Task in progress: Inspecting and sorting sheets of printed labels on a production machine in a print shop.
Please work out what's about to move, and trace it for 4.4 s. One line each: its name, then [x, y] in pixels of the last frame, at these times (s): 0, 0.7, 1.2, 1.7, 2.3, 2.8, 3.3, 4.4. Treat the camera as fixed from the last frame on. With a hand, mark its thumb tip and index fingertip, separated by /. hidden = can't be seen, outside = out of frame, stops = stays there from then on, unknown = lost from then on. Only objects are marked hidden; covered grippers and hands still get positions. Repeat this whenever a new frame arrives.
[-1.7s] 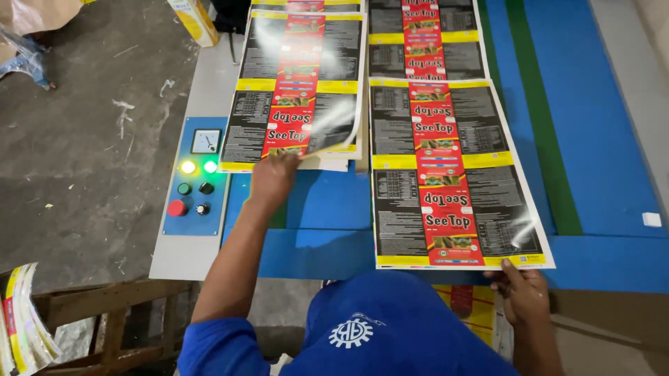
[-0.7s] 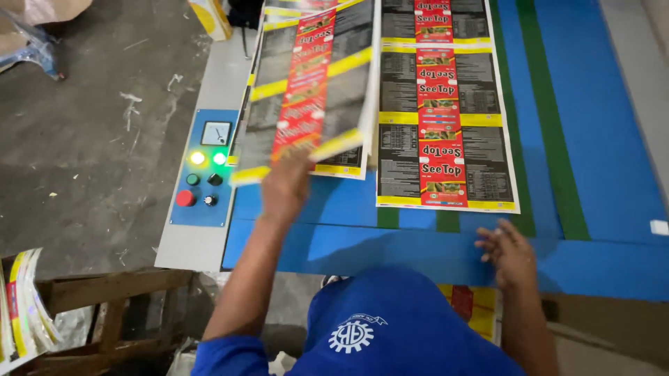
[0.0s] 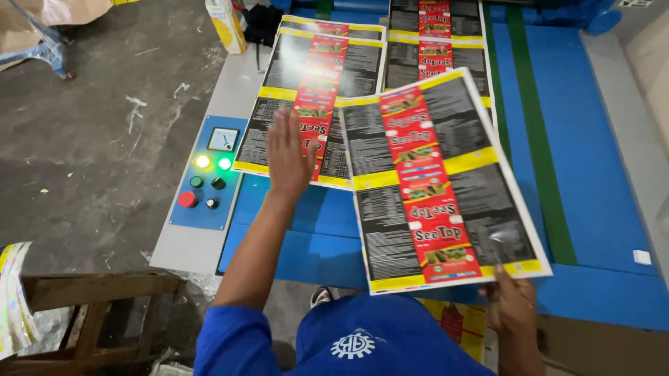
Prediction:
printed SeeTop label sheet: [420, 173] [457, 183] [456, 161] [455, 83] [455, 83] [455, 83] [455, 83] hidden
printed SeeTop label sheet: [315, 98] [321, 100] [320, 108] [333, 122] [414, 171] [459, 191] [454, 174] [366, 90]
printed SeeTop label sheet: hidden hidden hidden hidden [314, 116] [324, 108] [330, 114] hidden
left hand: [320, 148]/[300, 119] [311, 166]/[312, 165] [306, 179]/[307, 176] [354, 221]/[364, 203] [333, 221]/[328, 194] [319, 175]/[313, 175] [316, 186]/[318, 182] [334, 219]/[329, 196]
right hand: [500, 267]/[497, 259] [504, 283]/[503, 280] [496, 243]/[491, 242] [440, 244]/[437, 231] [489, 265]/[486, 260] [516, 296]/[513, 291] [506, 271]/[501, 267] unknown

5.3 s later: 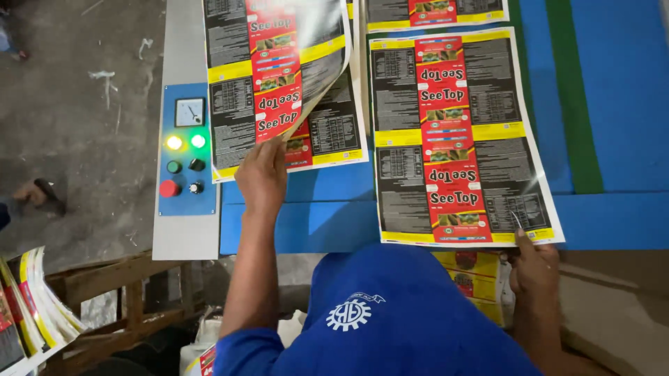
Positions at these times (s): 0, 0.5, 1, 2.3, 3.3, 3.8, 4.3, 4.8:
printed SeeTop label sheet: [447, 135] [444, 26] [444, 26] [444, 26] hidden hidden hidden hidden
printed SeeTop label sheet: [276, 63] [279, 75] [349, 109] [448, 126] [435, 15] stops
printed SeeTop label sheet: hidden hidden [243, 72] [290, 76] [383, 109] [454, 131] [452, 129] [437, 97]
printed SeeTop label sheet: hidden hidden hidden hidden [277, 16] [277, 16] [281, 14] [288, 61]
left hand: [282, 143]/[280, 137] [277, 147]/[275, 141] [380, 211]/[377, 196] [303, 158]/[299, 156] [340, 153]/[339, 141] [309, 120]/[297, 96] [292, 104]/[289, 110] [303, 148]/[303, 140]
right hand: [520, 230]/[518, 225] [507, 188]/[506, 178] [438, 190]/[433, 185] [515, 221]/[512, 217] [479, 200]/[475, 196] [534, 233]/[531, 227] [529, 231]/[525, 226] [510, 180]/[505, 176]

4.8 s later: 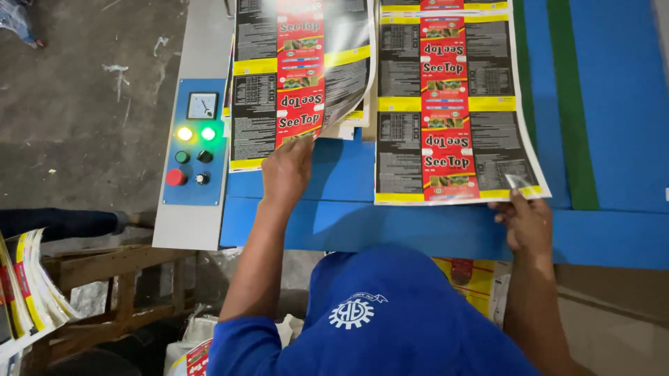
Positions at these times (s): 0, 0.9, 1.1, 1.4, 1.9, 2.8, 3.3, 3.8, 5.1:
printed SeeTop label sheet: [444, 104] [428, 25] [428, 25] [428, 25] [428, 25] hidden hidden hidden hidden
printed SeeTop label sheet: [301, 63] [413, 119] [450, 124] [460, 137] [443, 133] [439, 97] [439, 97] [439, 97] hidden
printed SeeTop label sheet: hidden [297, 17] [297, 17] [296, 17] [293, 51] [329, 114] [383, 131] [434, 147] [463, 110]
printed SeeTop label sheet: hidden hidden hidden hidden hidden hidden [281, 49] [287, 21] [324, 103]
left hand: [310, 148]/[310, 141] [324, 124]/[323, 106] [326, 130]/[304, 96] [308, 111]/[303, 102] [308, 138]/[302, 146] [389, 200]/[388, 190] [331, 130]/[305, 97] [314, 91]/[311, 88] [407, 172]/[410, 163]
right hand: [513, 192]/[509, 188] [493, 218]/[491, 212] [522, 233]/[520, 227] [526, 243]/[522, 238] [513, 235]/[510, 228] [430, 167]/[419, 173] unknown

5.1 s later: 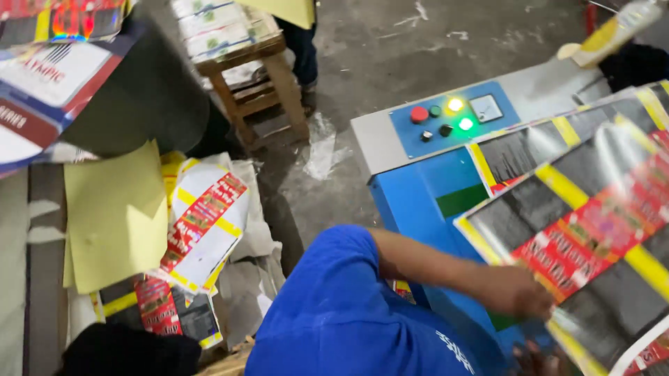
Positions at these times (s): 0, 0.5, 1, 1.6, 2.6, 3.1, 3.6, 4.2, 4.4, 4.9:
printed SeeTop label sheet: [612, 225] [608, 303] [605, 372] outside outside outside outside hidden hidden hidden
printed SeeTop label sheet: [544, 141] [544, 141] outside outside outside outside outside outside stops
printed SeeTop label sheet: hidden hidden hidden hidden [618, 173] [623, 178] [629, 190] [638, 244] [622, 264] [645, 367]
printed SeeTop label sheet: hidden hidden hidden hidden hidden hidden hidden hidden [585, 146] [616, 182]
left hand: [531, 320]/[540, 317] [537, 253]/[553, 227] [551, 232]/[553, 229] [532, 224]/[539, 221] [516, 263]/[536, 250] [537, 212]/[533, 207] [520, 214]/[524, 214] [505, 312]/[526, 314] [502, 343]/[523, 331] [501, 218]/[509, 214]

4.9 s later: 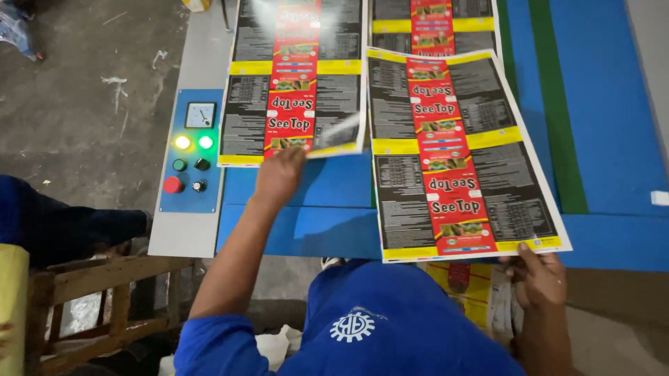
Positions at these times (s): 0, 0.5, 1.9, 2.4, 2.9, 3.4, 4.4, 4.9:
printed SeeTop label sheet: [442, 143] [449, 152] [443, 34] [443, 34] [443, 34] hidden hidden hidden
printed SeeTop label sheet: [294, 68] [292, 71] [382, 131] [451, 148] [442, 142] [432, 31] stops
printed SeeTop label sheet: hidden hidden [281, 82] [292, 67] [303, 83] [299, 101] [446, 141] [451, 151]
left hand: [300, 160]/[300, 152] [306, 161]/[297, 162] [339, 184]/[338, 168] [290, 146]/[289, 143] [304, 159]/[300, 159] [312, 184]/[313, 173] [328, 146]/[301, 107] [295, 106]/[293, 109]
right hand: [522, 245]/[520, 238] [517, 255]/[513, 249] [469, 216]/[466, 214] [526, 253]/[522, 245] [503, 250]/[499, 244] [491, 210]/[498, 200] [518, 250]/[515, 243] [514, 258]/[512, 251]

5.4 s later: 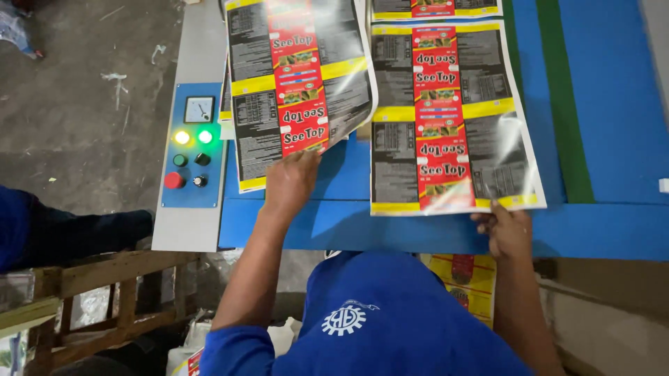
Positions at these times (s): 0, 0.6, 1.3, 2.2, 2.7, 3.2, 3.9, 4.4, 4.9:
printed SeeTop label sheet: [439, 111] [430, 45] [430, 45] [430, 45] hidden hidden hidden hidden hidden
printed SeeTop label sheet: [298, 78] [345, 110] [440, 136] [432, 106] [424, 16] [424, 16] [424, 16] [424, 16] hidden
printed SeeTop label sheet: hidden [269, 34] [269, 34] [296, 86] [356, 118] [405, 127] [439, 150] [435, 108] [454, 74]
printed SeeTop label sheet: hidden hidden hidden hidden [278, 30] [278, 30] [293, 36] [293, 88] [367, 132]
left hand: [316, 157]/[310, 160] [379, 210]/[385, 196] [329, 132]/[303, 98] [317, 153]/[313, 155] [389, 212]/[394, 199] [336, 129]/[321, 101] [309, 104]/[304, 112] [325, 164]/[321, 165] [418, 227]/[425, 211]
right hand: [494, 201]/[489, 199] [429, 208]/[424, 192] [511, 239]/[508, 233] [491, 184]/[486, 184] [441, 208]/[435, 199] [488, 223]/[486, 217] [509, 251]/[506, 244] [501, 190]/[496, 184] [435, 216]/[426, 207]

